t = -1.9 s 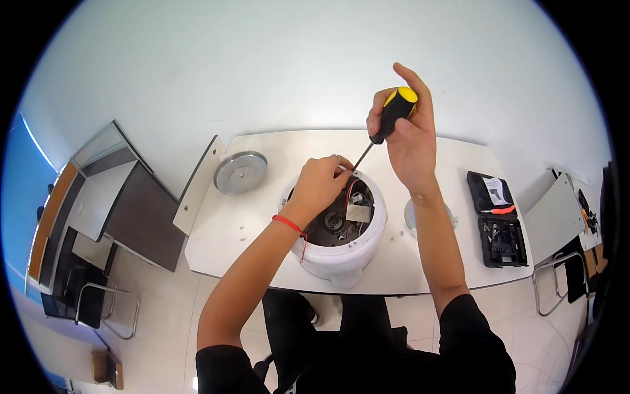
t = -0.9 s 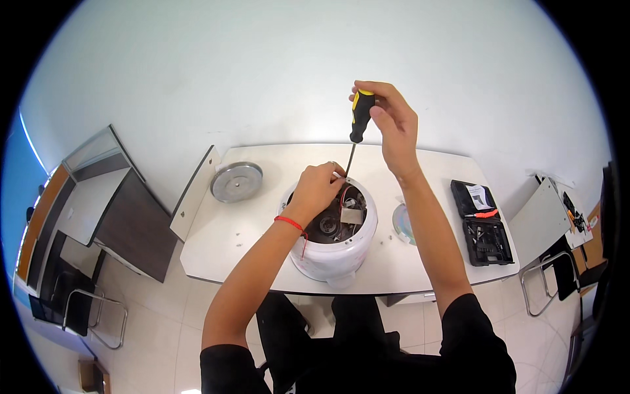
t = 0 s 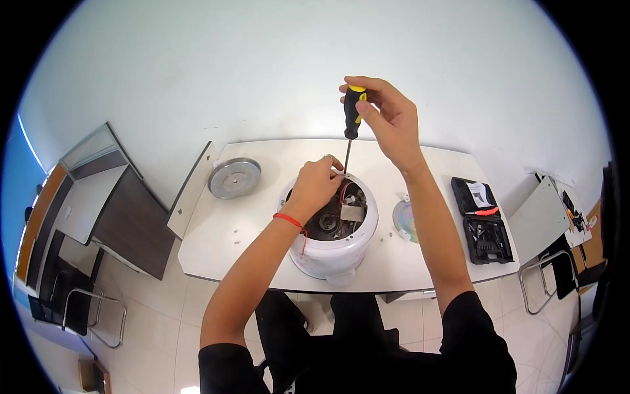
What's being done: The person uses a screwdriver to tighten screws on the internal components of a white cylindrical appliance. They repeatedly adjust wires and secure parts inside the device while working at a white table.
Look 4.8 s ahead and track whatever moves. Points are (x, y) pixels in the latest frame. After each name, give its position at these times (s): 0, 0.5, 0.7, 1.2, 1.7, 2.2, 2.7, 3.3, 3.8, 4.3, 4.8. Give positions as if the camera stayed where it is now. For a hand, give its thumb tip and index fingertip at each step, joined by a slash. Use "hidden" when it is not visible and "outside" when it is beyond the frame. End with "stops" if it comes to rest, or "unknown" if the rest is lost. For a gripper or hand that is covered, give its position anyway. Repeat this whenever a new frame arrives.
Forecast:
right hand: (350, 107)/(344, 84) (344, 109)/(346, 82) (344, 109)/(340, 84) (345, 110)/(336, 89) (351, 109)/(344, 87) (356, 110)/(346, 89) (349, 114)/(341, 90) (350, 113)/(345, 93) (357, 113)/(350, 86) (359, 109)/(350, 87) (349, 120)/(340, 95)

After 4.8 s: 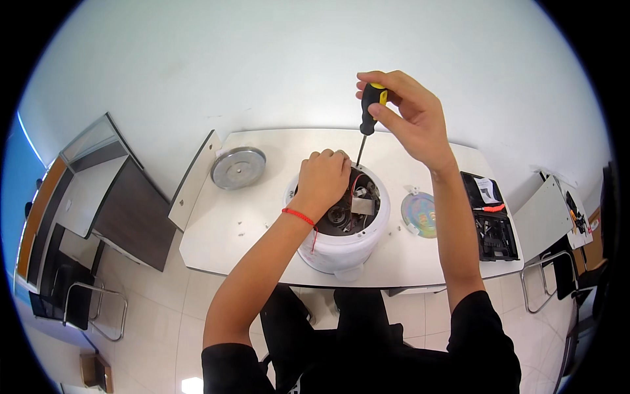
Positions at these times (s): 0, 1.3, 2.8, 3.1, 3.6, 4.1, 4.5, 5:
black and yellow screwdriver: (369, 119) (372, 121) (371, 120) (375, 117) (467, 150) (424, 246) (426, 230) (395, 140)
small silver screw: (390, 233) (390, 233) (390, 233) (390, 233) (390, 233) (390, 231) (385, 204) (369, 145)
left hand: (346, 162)/(342, 163) (349, 164)/(342, 163) (350, 163)/(342, 163) (350, 163)/(342, 163) (349, 163)/(341, 163) (349, 163)/(343, 161) (351, 161)/(346, 157) (365, 155)/(362, 149)
right hand: (366, 109)/(359, 82) (369, 112)/(362, 77) (368, 104)/(377, 80) (369, 98)/(379, 78) (447, 135)/(456, 120) (392, 233)/(400, 230) (401, 213)/(405, 212) (374, 145)/(375, 148)

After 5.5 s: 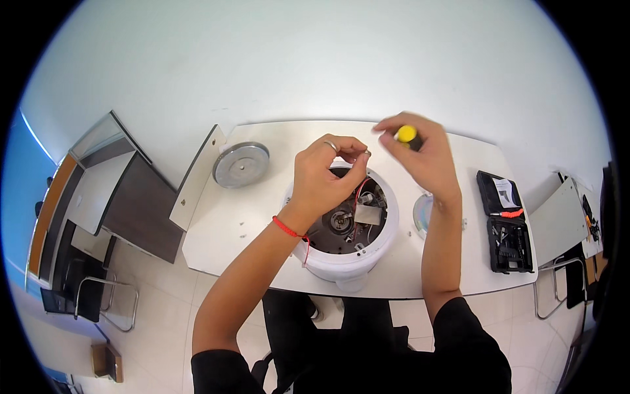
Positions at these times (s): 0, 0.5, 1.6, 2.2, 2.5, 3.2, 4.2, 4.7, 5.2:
black and yellow screwdriver: (412, 141) (468, 171) (455, 175) (457, 166) (457, 151) (447, 135) (422, 136) (381, 125) (381, 113)
small silver screw: (367, 153) (363, 154) (364, 156) (369, 158) (373, 161) (374, 168) (369, 172) (369, 175) (365, 177)
left hand: (363, 157)/(362, 148) (359, 159)/(362, 151) (360, 160)/(363, 151) (363, 163)/(367, 152) (366, 165)/(368, 156) (357, 163)/(362, 152) (362, 173)/(366, 167) stops
right hand: (388, 134)/(386, 133) (544, 181)/(533, 174) (528, 203)/(511, 188) (533, 169)/(517, 167) (507, 162)/(516, 131) (479, 124)/(488, 87) (429, 122)/(454, 74) (380, 111)/(381, 54) (375, 93)/(365, 58)

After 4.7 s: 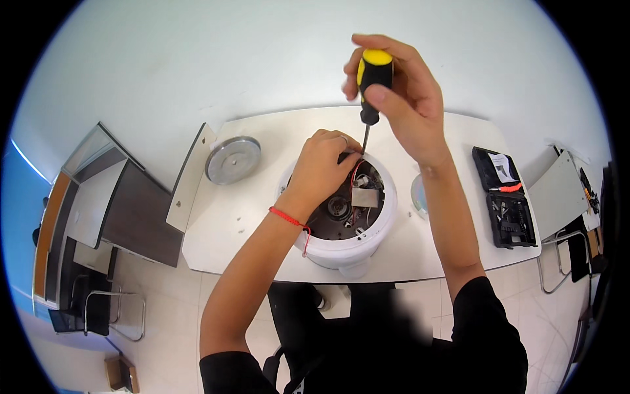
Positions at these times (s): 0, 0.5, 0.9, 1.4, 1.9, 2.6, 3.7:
black and yellow screwdriver: (371, 104) (370, 92) (356, 95) (355, 95) (365, 97) (363, 100) (371, 102)
right hand: (369, 90)/(364, 33) (361, 73)/(348, 38) (349, 70)/(333, 39) (344, 72)/(333, 46) (359, 70)/(342, 44) (363, 76)/(342, 51) (366, 76)/(352, 52)

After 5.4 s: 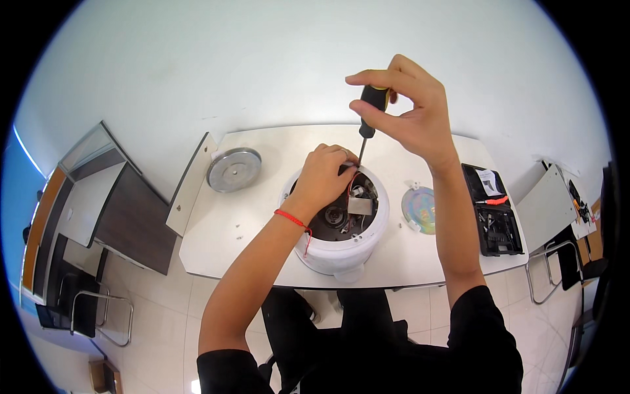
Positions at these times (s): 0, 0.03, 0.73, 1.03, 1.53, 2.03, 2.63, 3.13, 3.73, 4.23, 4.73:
black and yellow screwdriver: (368, 124) (367, 123) (370, 124) (368, 125) (366, 127) (364, 122) (365, 118) (365, 121) (376, 118) (388, 105) (506, 265)
left hand: (353, 169)/(353, 165) (352, 169)/(352, 165) (353, 169)/(353, 165) (352, 170)/(353, 165) (352, 170)/(353, 164) (352, 172)/(353, 164) (351, 173)/(353, 163) (349, 172)/(352, 163) (346, 171)/(355, 163) (350, 170)/(359, 161) (238, 204)/(242, 196)
right hand: (365, 105)/(346, 77) (364, 105)/(346, 77) (366, 105)/(348, 76) (363, 113)/(348, 80) (365, 117)/(347, 85) (369, 103)/(347, 79) (340, 91)/(361, 102) (336, 72)/(353, 96) (358, 64)/(369, 92) (381, 43)/(389, 68) (485, 262)/(489, 259)

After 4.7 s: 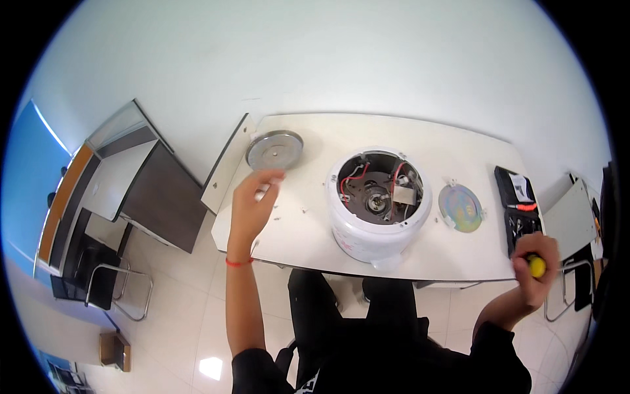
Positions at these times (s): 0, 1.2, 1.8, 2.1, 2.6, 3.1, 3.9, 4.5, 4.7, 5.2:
black and yellow screwdriver: (534, 264) (511, 198) (509, 197) (513, 195) (504, 190) (484, 199) (450, 234) (434, 237) stops
left hand: (279, 184)/(284, 176) (317, 232)/(315, 229) (328, 241)/(329, 229) (394, 250)/(389, 227) (376, 262)/(379, 235) (378, 227)/(396, 218) (393, 231)/(402, 233) (388, 231)/(391, 233) (393, 230)/(387, 230) (391, 231)/(393, 232)
right hand: (516, 259)/(519, 257) (509, 200)/(511, 198) (508, 202)/(505, 197) (514, 196)/(515, 193) (489, 191)/(486, 180) (471, 203)/(464, 186) (442, 233)/(432, 213) (422, 234)/(413, 224) (419, 233)/(414, 223) (416, 232)/(413, 223)

